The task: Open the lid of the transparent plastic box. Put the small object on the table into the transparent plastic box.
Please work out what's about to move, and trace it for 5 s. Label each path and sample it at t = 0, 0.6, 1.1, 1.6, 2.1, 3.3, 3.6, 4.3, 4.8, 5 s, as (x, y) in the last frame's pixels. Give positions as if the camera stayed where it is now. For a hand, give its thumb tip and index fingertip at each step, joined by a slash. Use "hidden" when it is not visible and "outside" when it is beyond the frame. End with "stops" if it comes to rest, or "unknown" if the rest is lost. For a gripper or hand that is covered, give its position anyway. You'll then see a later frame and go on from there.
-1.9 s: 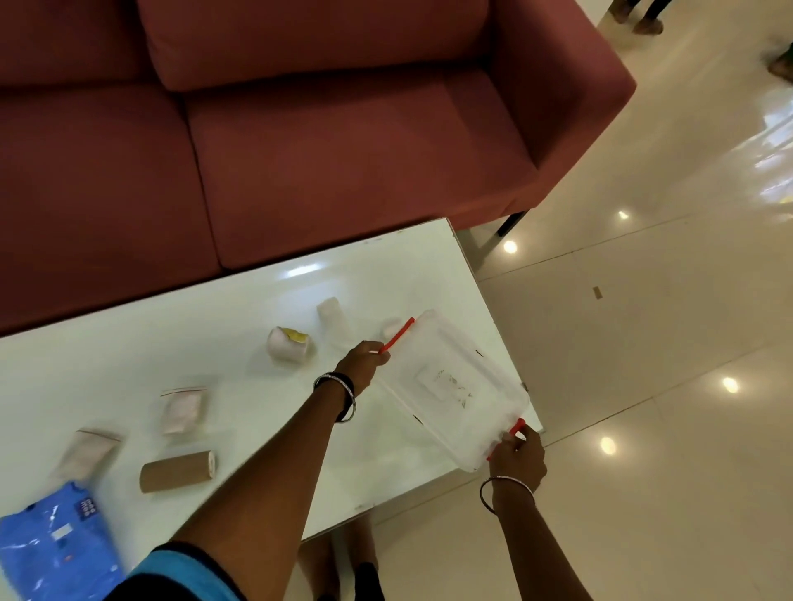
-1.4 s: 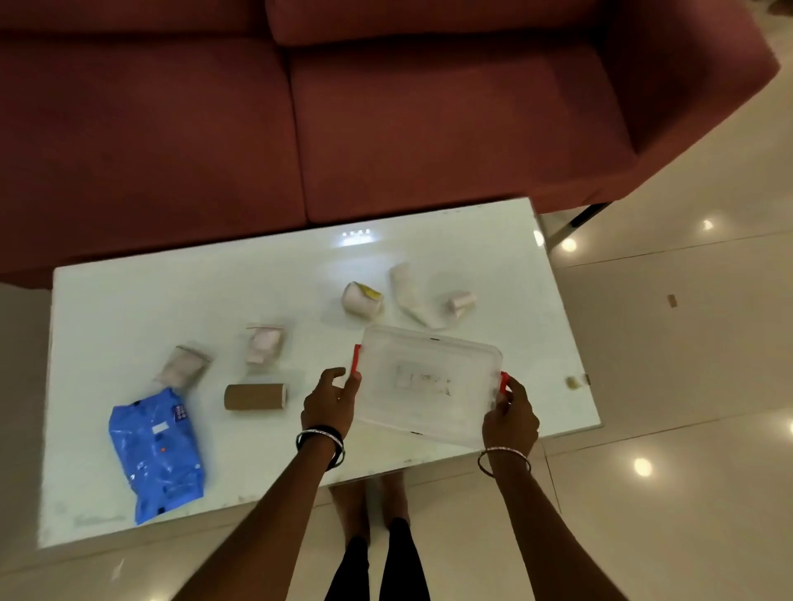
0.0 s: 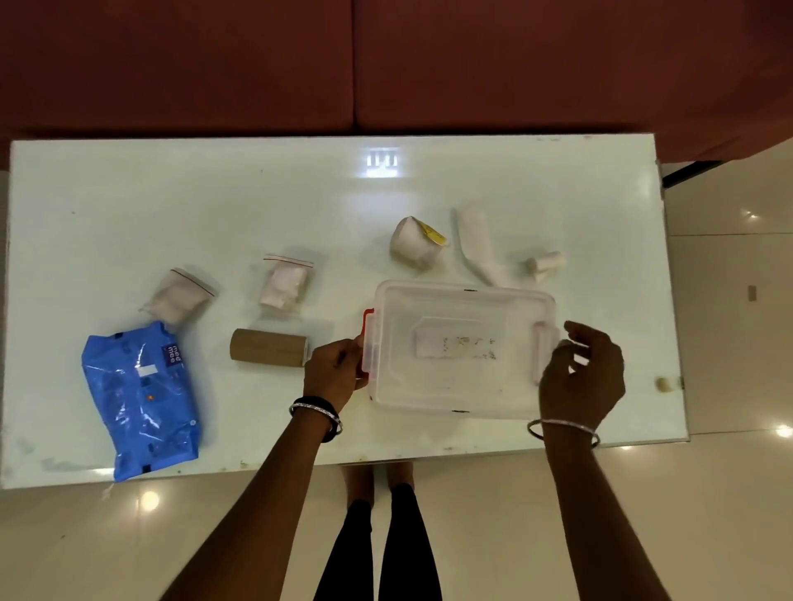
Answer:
transparent plastic box with red latches: (458, 352) (451, 355) (466, 354) (441, 353) (438, 352) (444, 351) stops
transparent plastic lid: (462, 348) (456, 351) (468, 351) (625, 397) (600, 354) (573, 340) stops
white roll with yellow label: (418, 242) (418, 242) (418, 242) (418, 242) (418, 242) (406, 238) (402, 220) (404, 323) (386, 325) (387, 330)
small zip bag of white cotton: (285, 283) (285, 283) (285, 283) (285, 283) (285, 283) (285, 283) (285, 283) (290, 286) (338, 344) (372, 361)
left hand: (358, 339)/(370, 355) (348, 348)/(354, 368) (350, 358)/(360, 370) (347, 366)/(359, 373) (348, 361)/(357, 353) (268, 312)/(284, 313) (256, 290)/(262, 293) (307, 285)/(279, 283) (355, 348)/(331, 335) (394, 368)/(363, 350)
right hand: (567, 347)/(567, 329) (342, 380)/(355, 327) (364, 399)/(373, 331) (668, 466)/(723, 419) (637, 441)/(653, 440) (399, 260)/(417, 215) (394, 235)/(411, 201) (387, 326)/(419, 318) (394, 322)/(417, 319) (409, 344)/(402, 354)

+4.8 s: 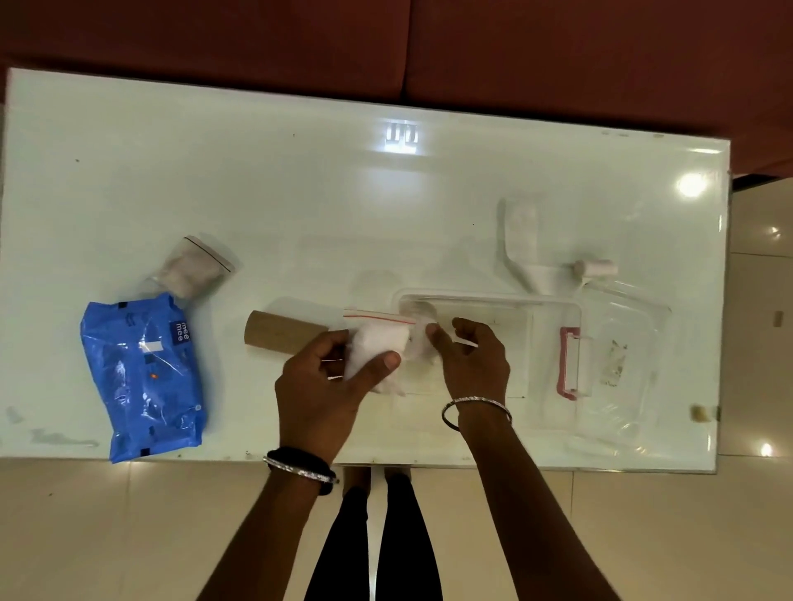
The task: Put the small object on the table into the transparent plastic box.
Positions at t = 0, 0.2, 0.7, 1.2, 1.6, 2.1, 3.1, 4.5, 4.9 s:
small zip bag of white cotton: (375, 348) (410, 370) (488, 354) (458, 333) stops
small zip bag of greyish cotton: (192, 269) (192, 269) (192, 269) (192, 269) (192, 269) (192, 269) (243, 291) (497, 331) (497, 333)
brown paper-wrapped roll: (285, 333) (285, 333) (285, 333) (285, 333) (289, 335) (216, 360) (185, 426) (389, 386) (431, 403)
left hand: (396, 356)/(366, 336) (437, 383)/(402, 357) (402, 389)/(390, 364) (387, 377)/(379, 358) (285, 373)/(295, 323) (232, 366)/(216, 348) (185, 417)/(175, 411) (400, 383)/(383, 355) (452, 422)/(436, 382)
right hand: (431, 324)/(453, 322) (454, 356)/(441, 363) (493, 349)/(495, 345) (459, 318)/(475, 321) (462, 334)/(463, 330) (256, 256)/(262, 256) (219, 311)/(248, 297) (495, 347)/(529, 311) (447, 403)/(438, 386)

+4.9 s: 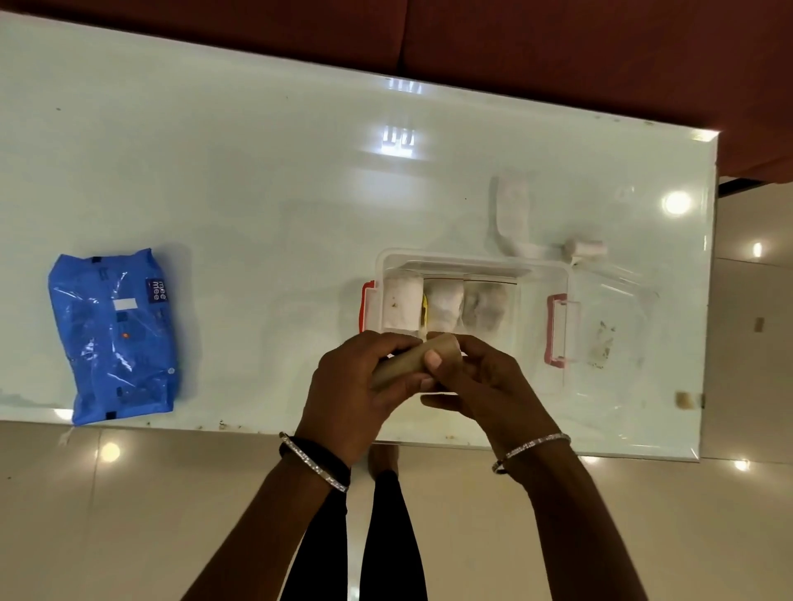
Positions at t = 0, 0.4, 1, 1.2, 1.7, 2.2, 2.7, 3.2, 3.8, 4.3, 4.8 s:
brown paper-wrapped roll: (416, 362) (435, 348) (421, 351) stops
white gauze bandage roll: (586, 250) (586, 250) (586, 250) (586, 250) (588, 249) (588, 216) (520, 116) (343, 178) (309, 282) (347, 320) (363, 350)
left hand: (437, 375)/(422, 339) (383, 355)/(370, 318) (374, 326)/(370, 310) (380, 283)/(385, 274) (423, 233)/(430, 225) (432, 215)/(440, 203) (524, 120)/(501, 71) (267, 151)/(295, 145) (297, 297)/(300, 256) (316, 319)/(337, 306) (341, 346)/(350, 322)
right hand: (432, 358)/(424, 347) (459, 339)/(463, 362) (457, 341)/(465, 348) (541, 275)/(545, 294) (591, 255)/(582, 231) (585, 225)/(595, 206) (520, 126)/(521, 85) (335, 208)/(354, 161) (323, 258)/(317, 262) (340, 346)/(349, 294) (369, 366)/(370, 326)

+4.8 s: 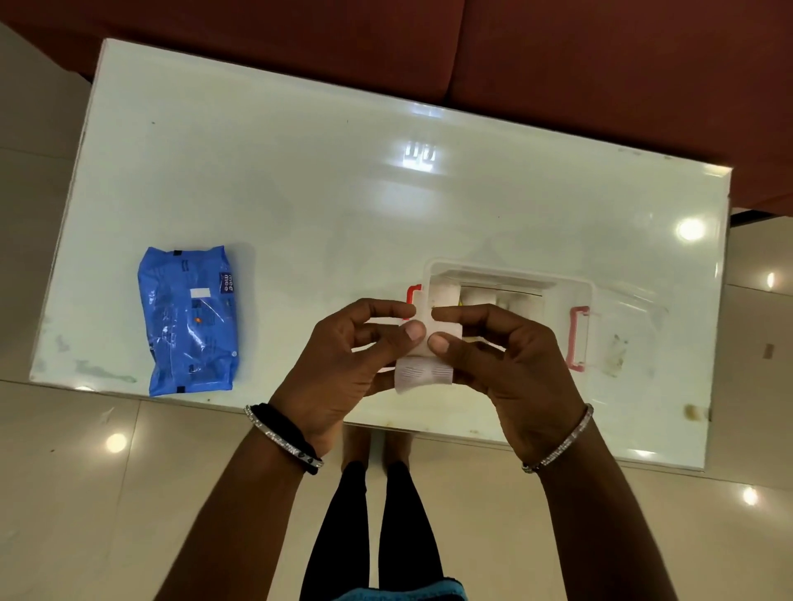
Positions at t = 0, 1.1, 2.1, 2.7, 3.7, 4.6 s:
white gauze bandage roll: (429, 337) (437, 351) (460, 347) (480, 359) (506, 348) (454, 347)
left hand: (419, 330)/(419, 314) (427, 352)/(429, 334) (446, 343)/(447, 329) (471, 376)/(473, 340) (418, 361)/(411, 346) (268, 347)/(266, 341)
right hand: (441, 347)/(436, 318) (457, 349)/(444, 324) (467, 347)/(459, 334) (486, 361)/(478, 352) (498, 351)/(516, 344) (354, 317)/(358, 325)

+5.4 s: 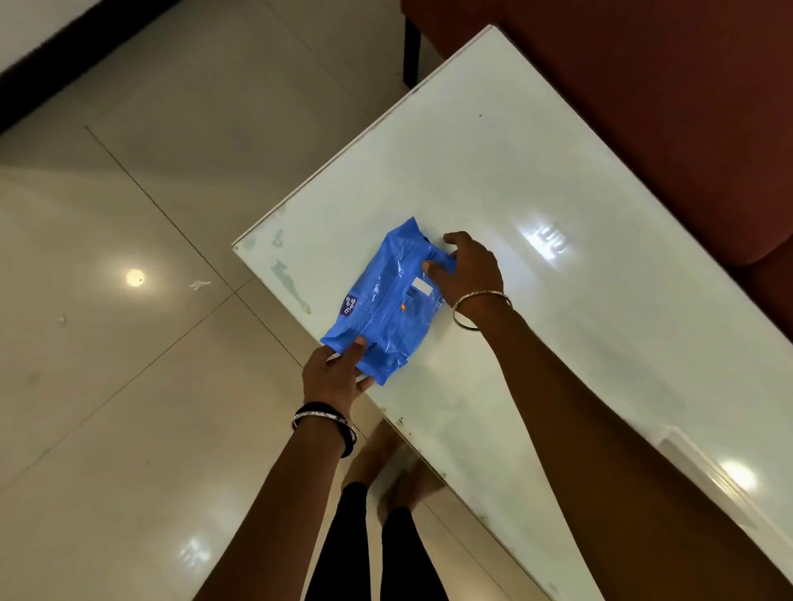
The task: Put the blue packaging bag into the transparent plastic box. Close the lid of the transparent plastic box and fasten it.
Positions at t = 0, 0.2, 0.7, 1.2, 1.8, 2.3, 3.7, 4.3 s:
blue wet wipes pack: (389, 301) (397, 321) (497, 406) (704, 505) (720, 562) (699, 534) (683, 520) (683, 520)
left hand: (364, 340)/(358, 339) (362, 347)/(360, 341) (420, 376)/(409, 353) (618, 445)/(621, 452) (687, 474)/(653, 479) (665, 488)/(668, 450) outside outside
right hand: (426, 264)/(447, 242) (431, 288)/(440, 283) (563, 415)/(562, 383) (778, 558)/(750, 558) outside (767, 579)/(755, 584) outside outside

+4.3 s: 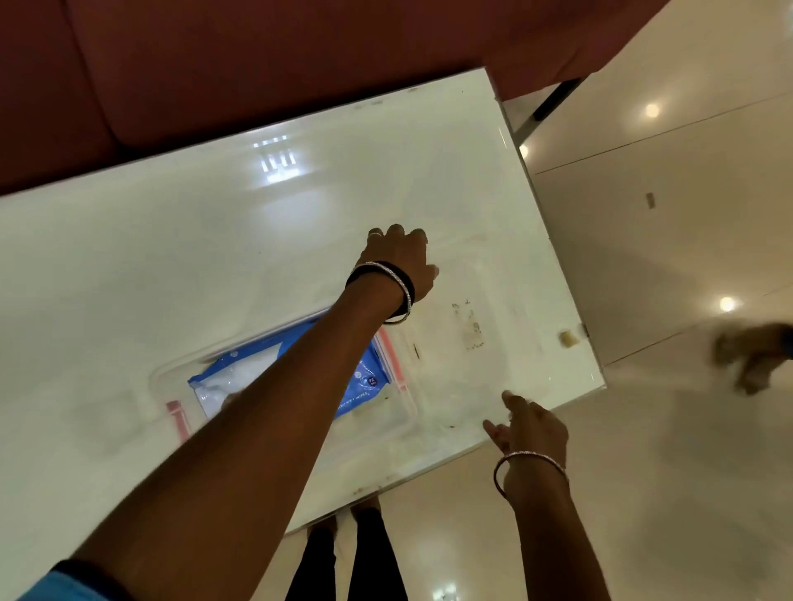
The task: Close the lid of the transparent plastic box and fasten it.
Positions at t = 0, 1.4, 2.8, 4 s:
transparent plastic box with red latches: (285, 397) (285, 397) (290, 400) (181, 380)
transparent plastic lid: (458, 328) (287, 401) (298, 392) (185, 375)
left hand: (435, 263)/(418, 242) (146, 470)/(122, 419) (190, 451)/(157, 434) (62, 438)/(9, 417)
right hand: (500, 395)/(511, 403) (398, 389)/(407, 343) (403, 389)/(392, 361) (301, 368)/(321, 321)

